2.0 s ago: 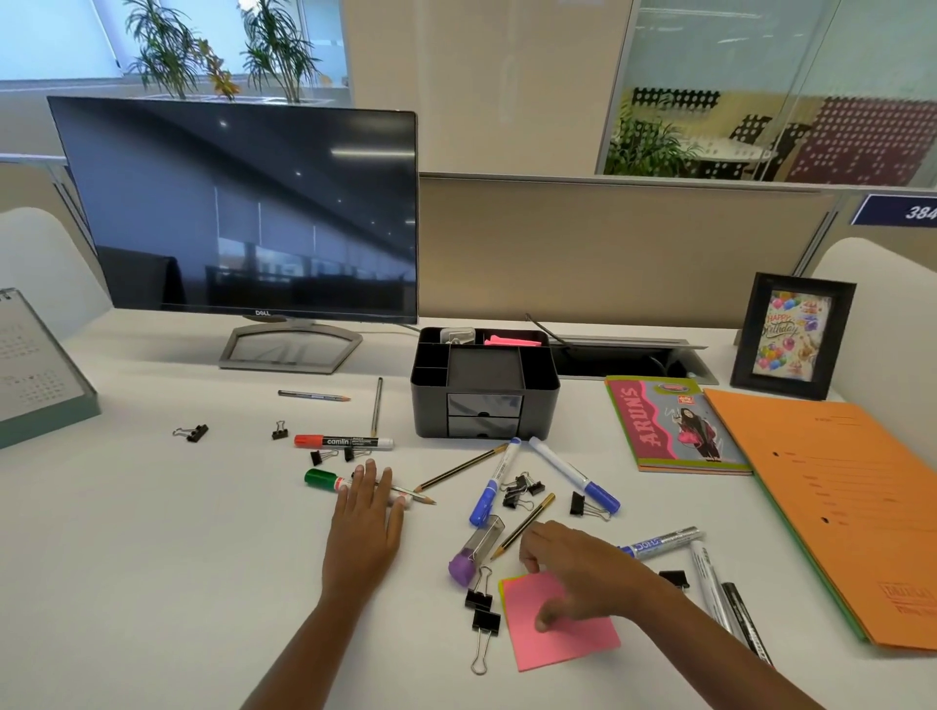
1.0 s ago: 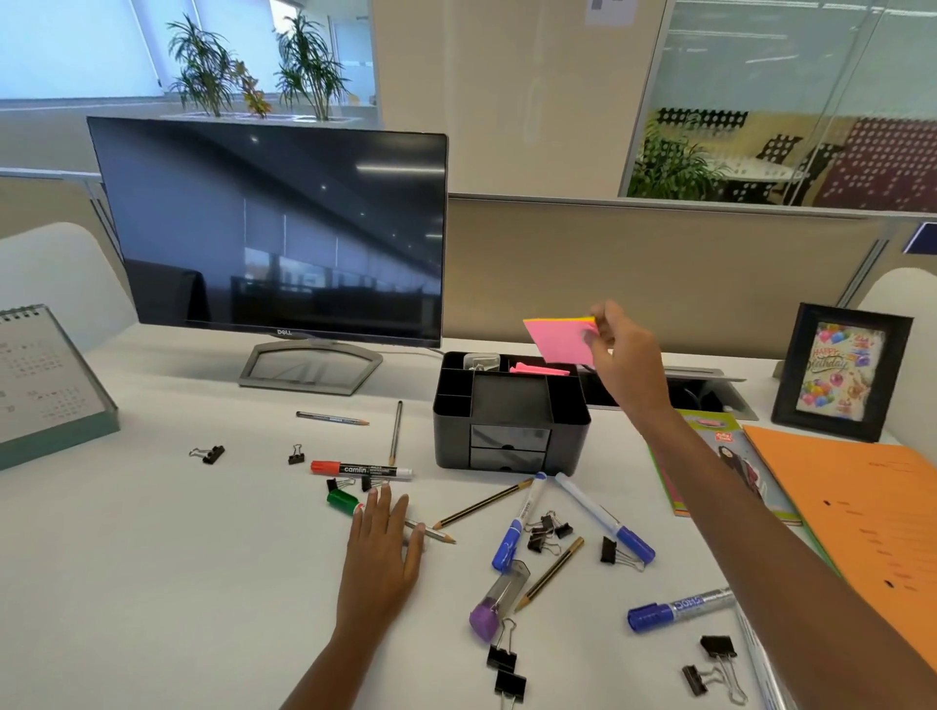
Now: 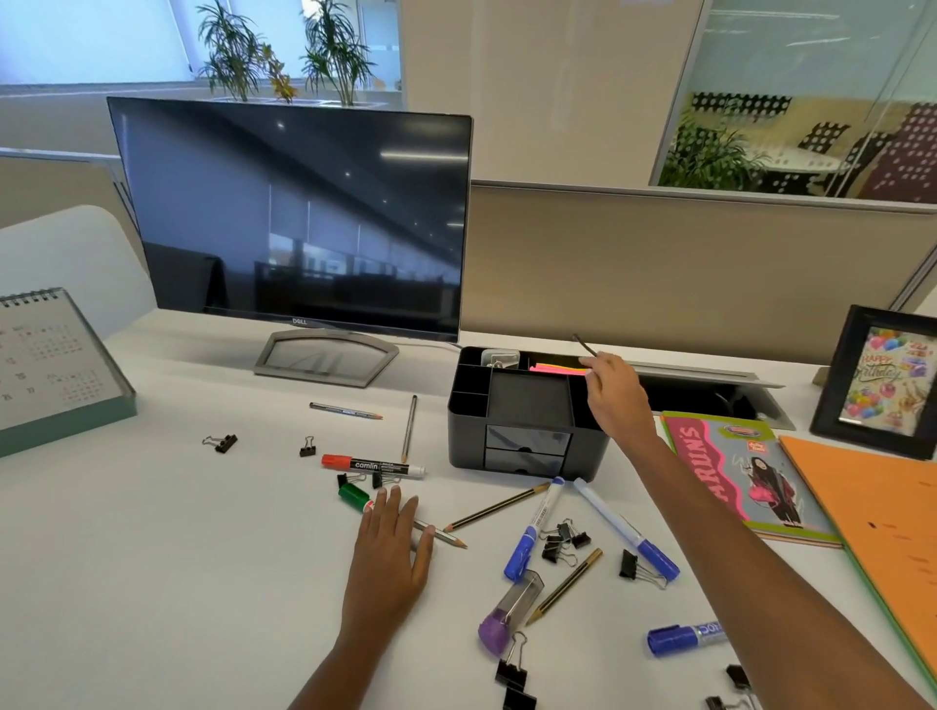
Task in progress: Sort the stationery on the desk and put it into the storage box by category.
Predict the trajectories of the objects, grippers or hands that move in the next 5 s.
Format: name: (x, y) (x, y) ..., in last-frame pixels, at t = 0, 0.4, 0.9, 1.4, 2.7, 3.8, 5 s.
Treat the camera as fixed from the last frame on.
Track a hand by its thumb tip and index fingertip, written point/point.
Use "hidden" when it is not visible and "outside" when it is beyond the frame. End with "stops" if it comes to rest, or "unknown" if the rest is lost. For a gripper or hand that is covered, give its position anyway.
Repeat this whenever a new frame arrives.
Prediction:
blue-capped white marker: (625, 528) (625, 528) (619, 519) (659, 494) (604, 423) stops
blue-capped white marker: (534, 528) (534, 528) (534, 528) (534, 528) (531, 541) (607, 399) (591, 425)
left hand: (424, 517)/(410, 519) (422, 515)/(407, 518) (424, 513)/(413, 527) (425, 516)/(416, 529) (400, 558)/(379, 558) (395, 549)/(374, 548) (397, 592)/(388, 566)
right hand: (595, 368)/(585, 361) (648, 491)/(628, 470) (653, 554)/(647, 534) (681, 500)/(682, 485) (557, 532)/(520, 512) (625, 393)/(616, 368) (667, 660)/(651, 620)

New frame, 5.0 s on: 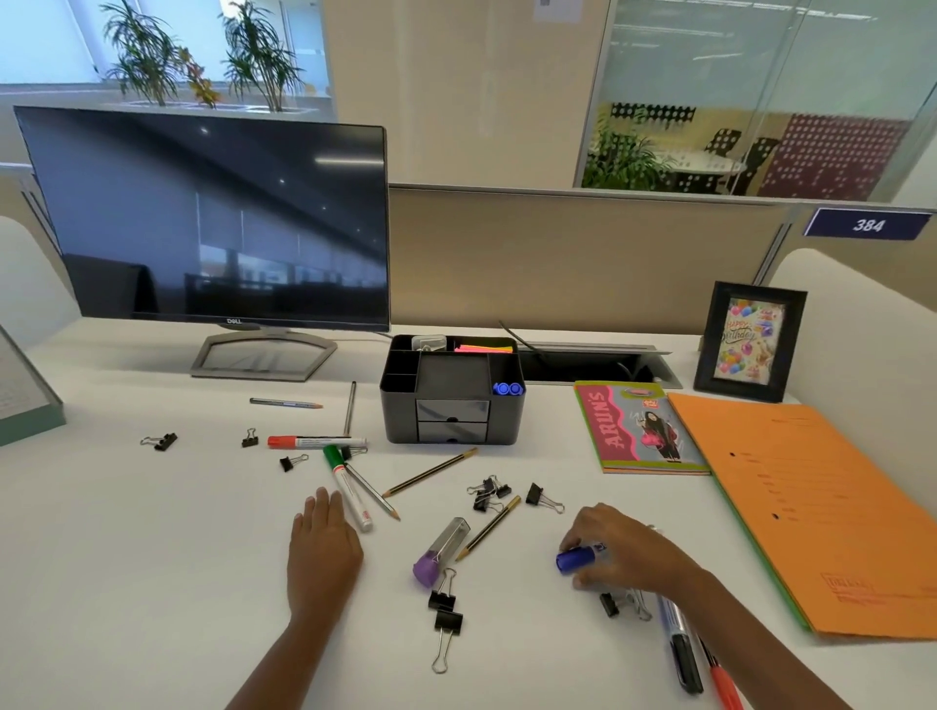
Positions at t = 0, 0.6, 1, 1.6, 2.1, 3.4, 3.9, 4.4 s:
blue-capped grey marker: (593, 553) (569, 378) (513, 365) (510, 381) stops
black-capped marker: (678, 637) (678, 637) (678, 637) hidden hidden (625, 538) (560, 367) (517, 359)
right hand: (568, 574)/(557, 547) (576, 374)/(577, 356) (524, 355)/(522, 338) (564, 439)/(549, 427) (626, 542)/(608, 527) (646, 579)/(641, 550) (585, 373)/(579, 358) (523, 361)/(515, 348)

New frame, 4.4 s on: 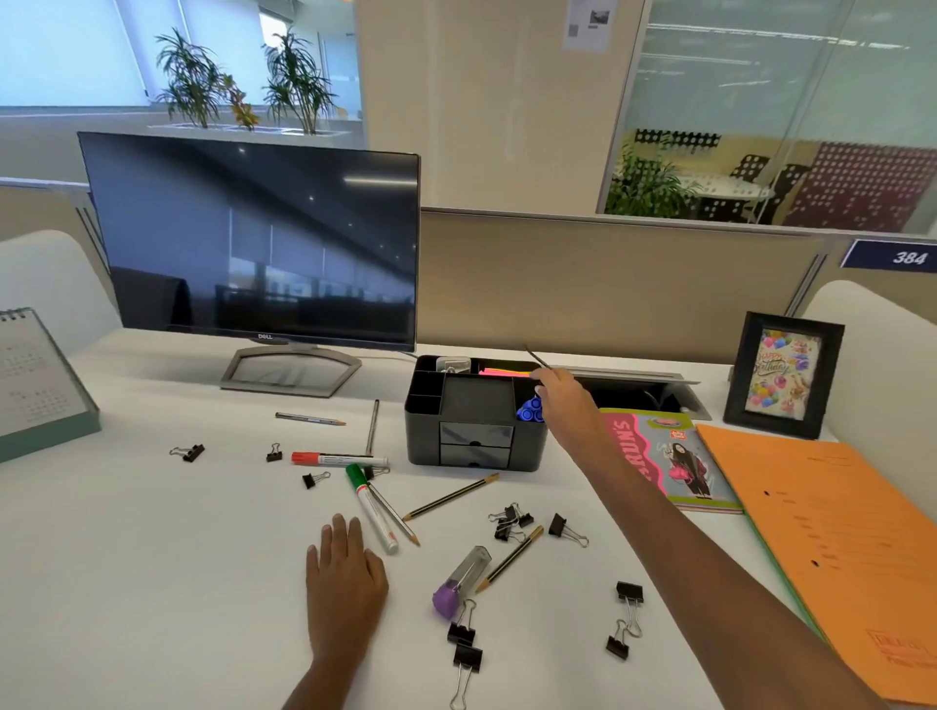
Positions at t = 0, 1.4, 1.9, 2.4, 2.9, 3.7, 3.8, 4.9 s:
red-capped marker: hidden hidden hidden (711, 654) (682, 587) (555, 378) (543, 385) (479, 363)
left hand: (364, 568)/(352, 568) (363, 542)/(350, 532) (359, 554)/(349, 533) (372, 574)/(367, 569) (373, 577)/(368, 576) (367, 572)/(368, 569) (367, 573)/(368, 566) (355, 527)/(351, 488)
right hand: (547, 386)/(538, 373) (536, 424)/(531, 376) (639, 569)/(628, 529) (723, 668)/(731, 614) (669, 558)/(663, 558) (566, 373)/(562, 359) (562, 372)/(553, 361) (358, 489)/(367, 474)

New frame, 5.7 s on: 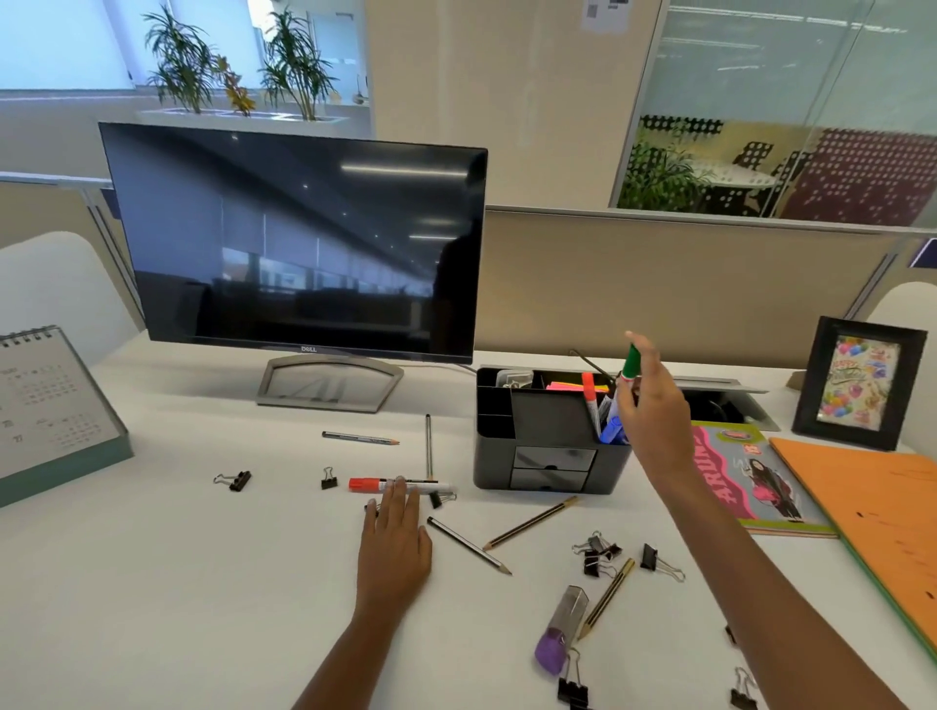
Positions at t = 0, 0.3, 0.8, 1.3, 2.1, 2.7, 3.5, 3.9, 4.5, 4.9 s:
green-capped white marker: (625, 378) (610, 408) (595, 402) stops
red-capped marker: (401, 486) (401, 484) (429, 452) (512, 455) (635, 400) (608, 400) stops
black and gold pencil: (530, 523) (530, 523) (530, 523) (530, 523) (530, 523) (535, 523) (513, 402) (516, 430) stops
black and silver pencil: (470, 545) (470, 545) (470, 545) (470, 545) (470, 545) (470, 545) (470, 545) (471, 555) (501, 452) (487, 401)
left hand: (417, 533)/(412, 511) (396, 511)/(398, 493) (408, 489)/(420, 464) (531, 459)/(524, 454) (419, 527)/(395, 541) (423, 555)/(401, 545) (459, 542)/(474, 558) (457, 564)/(468, 547) (489, 456)/(493, 457) (484, 408)/(483, 405)
right hand: (625, 379)/(631, 335) (622, 403)/(615, 389) (623, 441)/(604, 424) (553, 469)/(543, 454) (649, 395)/(635, 377) (502, 563)/(497, 554) (515, 393)/(517, 385) (532, 446)/(531, 425) (626, 576)/(608, 560) (618, 580)/(600, 564)

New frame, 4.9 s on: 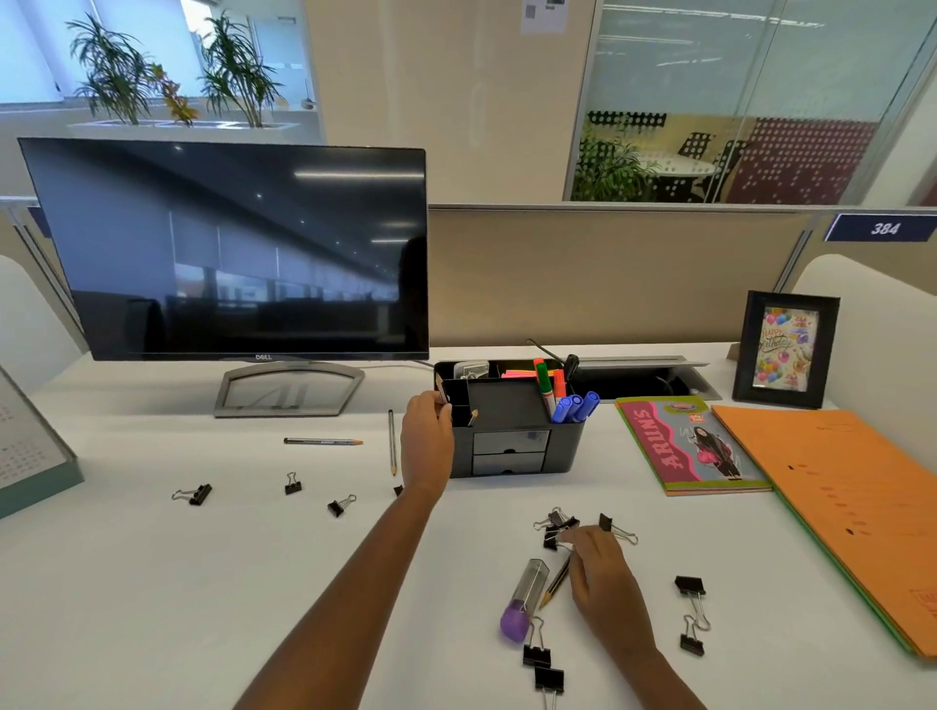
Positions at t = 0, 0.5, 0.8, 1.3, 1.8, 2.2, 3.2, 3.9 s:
black and silver pencil: (444, 394) (465, 413) stops
black and gold pencil: (559, 577) (564, 568) (563, 564) (488, 399) (468, 406) (467, 419) stops
grey striped pencil: (392, 442) (392, 442) (392, 442) (392, 442) (392, 442) (392, 442) (411, 443) (435, 396)
left hand: (442, 401)/(441, 398) (432, 480)/(421, 445) (403, 496)/(398, 508) (392, 532)/(379, 523) (396, 533)/(389, 529) (393, 531)/(386, 530) (376, 466)/(376, 465) (445, 377)/(442, 374)
right hand: (577, 551)/(561, 538) (555, 579)/(544, 576) (561, 558)/(551, 561) (497, 380)/(501, 343) (474, 392)/(469, 381) (500, 431)/(493, 412) (499, 519)/(481, 515) (502, 516)/(486, 515)

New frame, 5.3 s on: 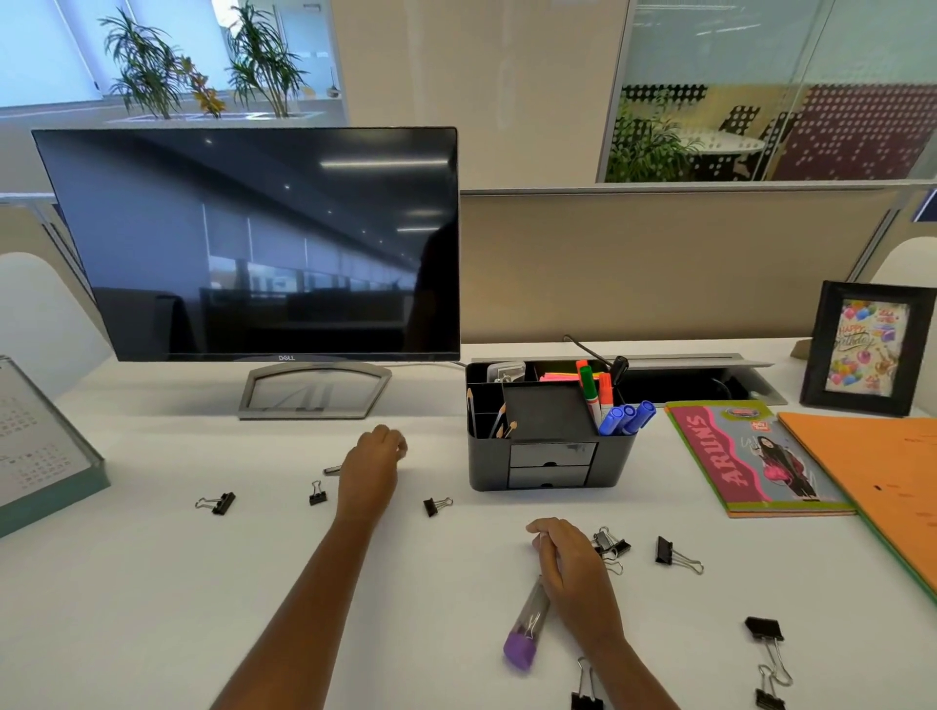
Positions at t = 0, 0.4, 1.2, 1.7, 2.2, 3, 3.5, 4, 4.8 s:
short blue-grey pencil: (356, 464) (441, 360) (478, 417) stops
clear tube with purple cap: (529, 625) (529, 625) (529, 625) (529, 625) (522, 657) (524, 359) (492, 397) (482, 411) (482, 411)
left hand: (388, 463)/(398, 460) (417, 338)/(419, 333) (443, 446)/(438, 433) (461, 549)/(447, 534) (477, 562)/(452, 513) (479, 573)/(468, 546) (479, 570)/(468, 547) (472, 569)/(460, 546) (511, 526)/(507, 504)
right hand: (543, 533)/(526, 533) (545, 536)/(525, 531) (545, 535)/(525, 531) (543, 565)/(520, 544) (511, 692)/(492, 630) (513, 364)/(527, 336) (491, 398)/(481, 377) (548, 466)/(537, 456) (619, 581)/(598, 568)

